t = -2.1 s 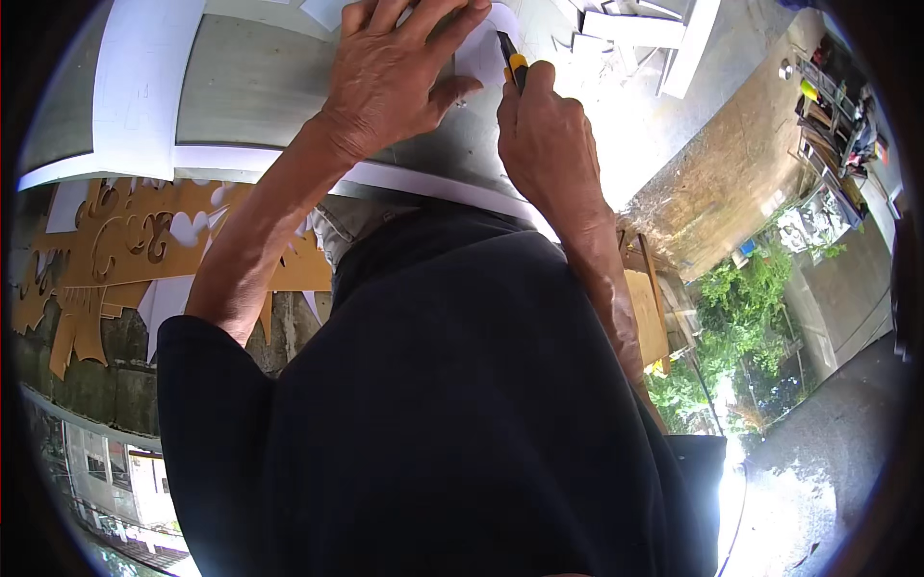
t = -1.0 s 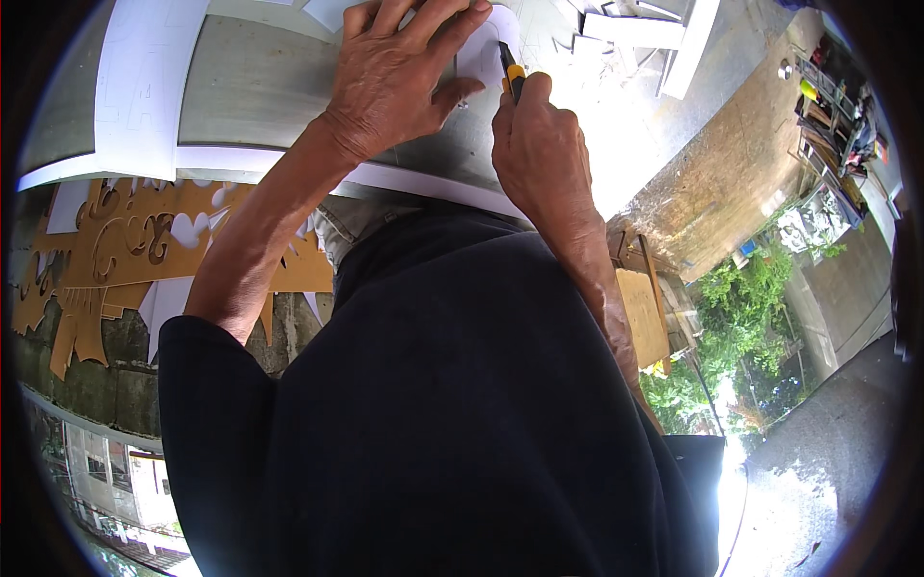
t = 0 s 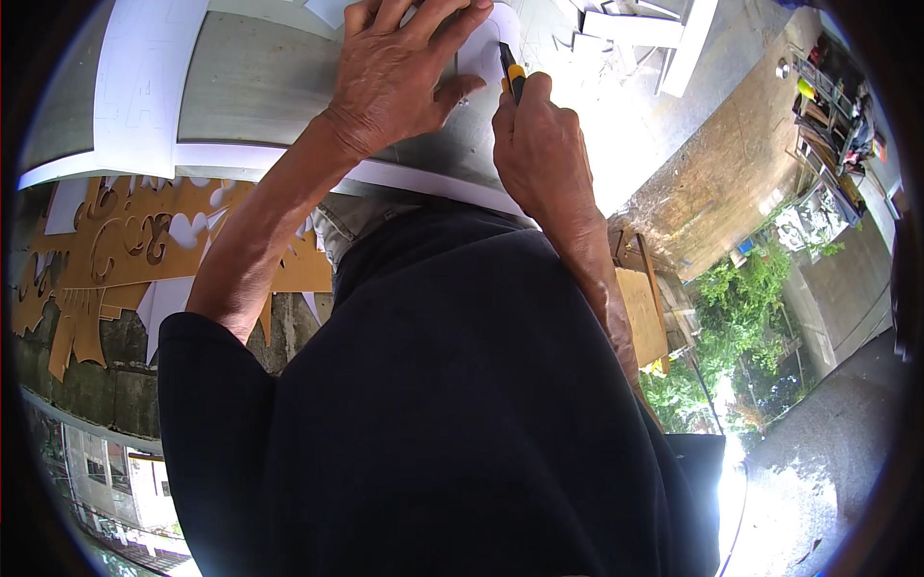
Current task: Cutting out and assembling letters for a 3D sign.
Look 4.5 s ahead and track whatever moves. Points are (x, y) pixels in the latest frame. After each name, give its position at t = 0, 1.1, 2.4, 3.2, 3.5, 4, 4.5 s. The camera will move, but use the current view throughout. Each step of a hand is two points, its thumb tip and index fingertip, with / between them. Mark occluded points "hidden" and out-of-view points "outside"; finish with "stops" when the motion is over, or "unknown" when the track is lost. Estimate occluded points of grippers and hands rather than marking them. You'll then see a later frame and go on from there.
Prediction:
yellow and black utility knife: (517, 87) (515, 87) (536, 85) (541, 84) (537, 84) stops
left hand: (475, 84)/(480, 3) (474, 74)/outside (488, 85)/(479, 4) (485, 68)/(508, 18) stops
right hand: (502, 102)/(525, 111) (500, 99)/(522, 107) (532, 102)/(552, 101) (537, 99)/(556, 102) (532, 100)/(554, 104) (538, 110)/(551, 107) (526, 113)/(548, 114)

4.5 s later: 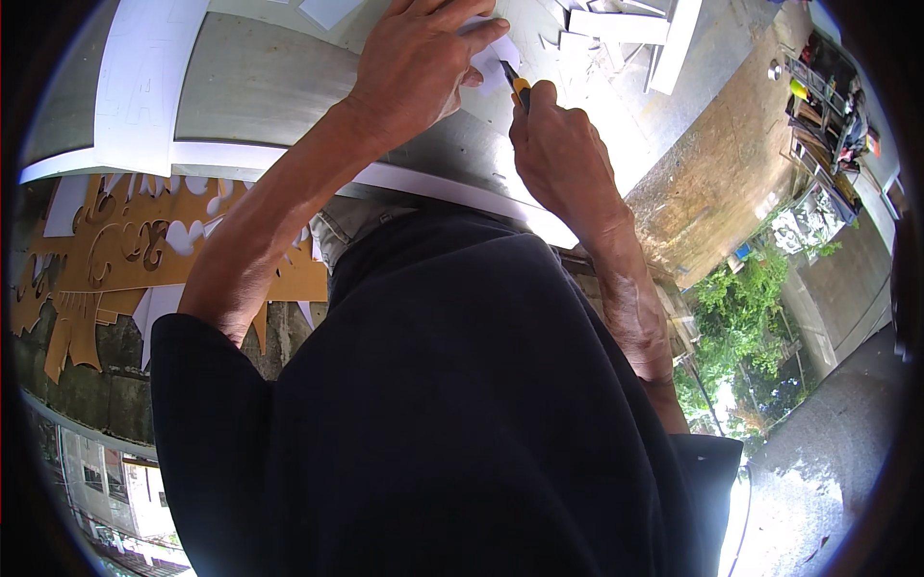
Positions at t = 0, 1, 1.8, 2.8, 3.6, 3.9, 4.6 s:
yellow and black utility knife: (525, 95) (545, 93) (535, 101) (530, 104) (525, 113) (525, 115) (564, 150)
left hand: (474, 74)/(502, 25) (485, 83)/(505, 36) (483, 80)/(509, 36) (487, 85)/(498, 40) stops
right hand: (519, 122)/(541, 123) (546, 107)/(561, 109) (533, 121)/(550, 123) (523, 125)/(540, 130) (513, 118)/(533, 136) (513, 120)/(533, 140) (551, 125)/(556, 147)

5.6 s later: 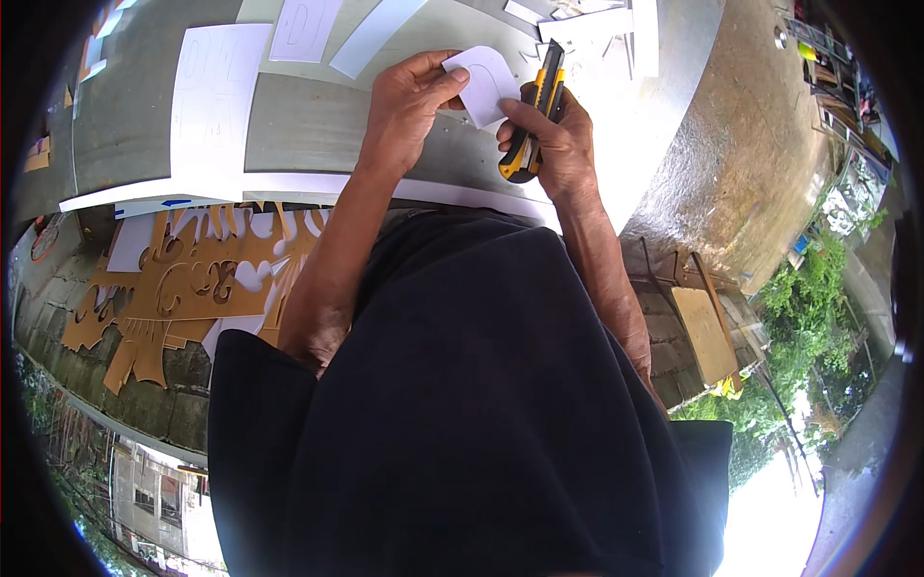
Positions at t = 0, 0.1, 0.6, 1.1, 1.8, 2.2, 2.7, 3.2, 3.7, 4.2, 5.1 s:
yellow and black utility knife: (536, 115) (536, 116) (539, 116) (511, 71) (514, 73) (513, 71) (498, 63) (496, 65) (495, 71) (495, 78) (504, 70)
white foam board letter D: (482, 85) (482, 86) (465, 63) (458, 62) (458, 62) (459, 61) (461, 59) (462, 60) (464, 59) (464, 59) (469, 74)
left hand: (468, 73)/(468, 56) (468, 68)/(470, 52) (464, 48)/(470, 20) (468, 91)/(448, 46) (464, 88)/(453, 41) (464, 88)/(453, 41) (460, 89)/(452, 42) (466, 89)/(453, 47) (468, 89)/(453, 47) (469, 89)/(451, 46) (455, 105)/(469, 36)
right hand: (509, 104)/(526, 96) (505, 110)/(521, 97) (526, 97)/(531, 108) (500, 83)/(520, 80) (504, 82)/(522, 81) (504, 83)/(522, 81) (515, 88)/(521, 83) (510, 95)/(517, 86) (501, 104)/(511, 93) (493, 108)/(509, 101) (521, 89)/(528, 86)

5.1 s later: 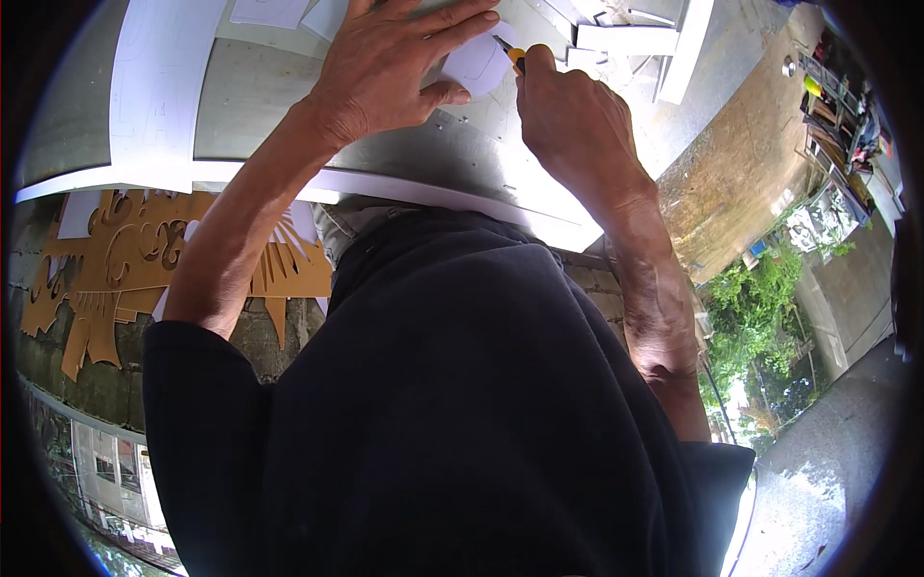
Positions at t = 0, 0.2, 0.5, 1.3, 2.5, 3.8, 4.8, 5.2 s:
yellow and black utility knife: (521, 63) (520, 63) (519, 68) (517, 78) (528, 82) (522, 94) (523, 104) (522, 109)
left hand: (452, 93)/(490, 15) (454, 97)/(488, 17) (458, 93)/(488, 19) (457, 91)/(488, 21) (475, 99)/(491, 34) stops
right hand: (536, 91)/(545, 89) (535, 98)/(542, 94) (534, 106)/(539, 98) (507, 112)/(528, 108) (532, 110)/(544, 106) (520, 120)/(534, 121) (513, 119)/(534, 128) (514, 134)/(533, 134)

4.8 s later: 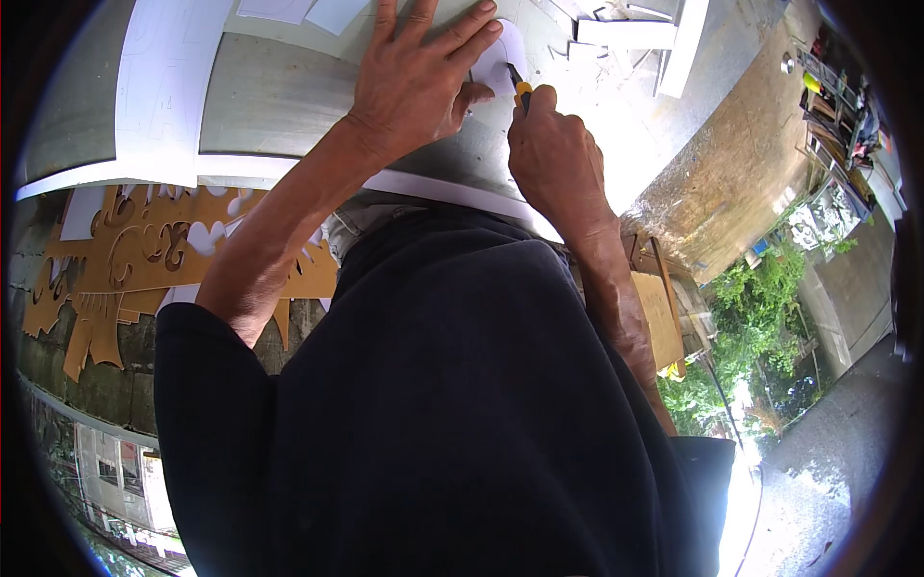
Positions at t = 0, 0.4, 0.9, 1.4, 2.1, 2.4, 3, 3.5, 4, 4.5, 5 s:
yellow and black utility knife: (525, 98) (525, 103) (538, 95) (533, 96) (534, 106) (540, 106) (549, 117) (544, 118) (544, 115) (536, 110) (528, 114)
left hand: (485, 92)/(487, 32) (485, 93)/(487, 32) (489, 95)/(498, 33) (481, 92)/(499, 47) (486, 91)/(498, 50) (489, 89)/(501, 47) (503, 85)/(512, 48) (500, 83)/(499, 46) (499, 83)/(500, 47) (506, 83)/(501, 48) (497, 83)/(507, 53)
right hand: (516, 113)/(537, 121) (517, 127)/(535, 127) (547, 110)/(558, 109) (541, 112)/(554, 116) (539, 130)/(550, 129) (538, 126)/(557, 131) (531, 121)/(550, 133) (529, 124)/(547, 134) (530, 121)/(549, 129) (522, 124)/(541, 134) (512, 121)/(527, 137)

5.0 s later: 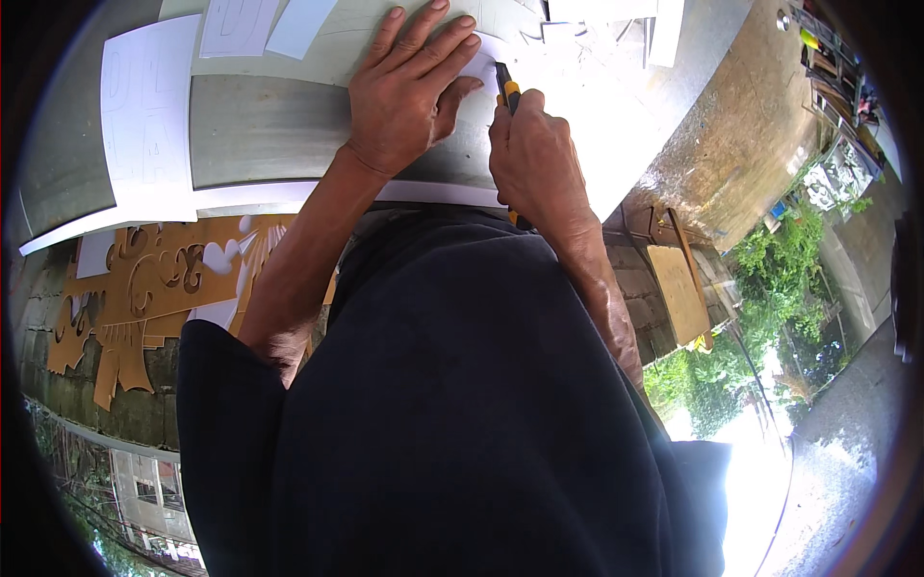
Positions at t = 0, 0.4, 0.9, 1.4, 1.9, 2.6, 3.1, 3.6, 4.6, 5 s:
yellow and black utility knife: (514, 102) (514, 104) (511, 109) (511, 105) (524, 125) (528, 87) (522, 95) (519, 93) (557, 139) (558, 152)
white foam board letter D: (484, 62) (485, 62) (486, 64) (485, 60) (473, 62) (579, 229) (585, 246) (577, 239) (479, 118) (486, 139)
left hand: (476, 76)/(482, 43) (478, 77)/(482, 46) (473, 76)/(478, 45) (474, 75)/(478, 44) (474, 79)/(456, 50) (514, 236)/(553, 242) (520, 245)/(543, 264) (515, 246)/(553, 280) (475, 109)/(470, 72) (489, 134)/(487, 90)
right hand: (499, 112)/(517, 127) (497, 115)/(512, 132) (493, 118)/(507, 137) (494, 117)/(510, 137) (501, 128)/(508, 128) (508, 149)/(543, 102) (506, 154)/(541, 110) (497, 157)/(535, 111) (507, 129)/(526, 101) (513, 154)/(512, 110)

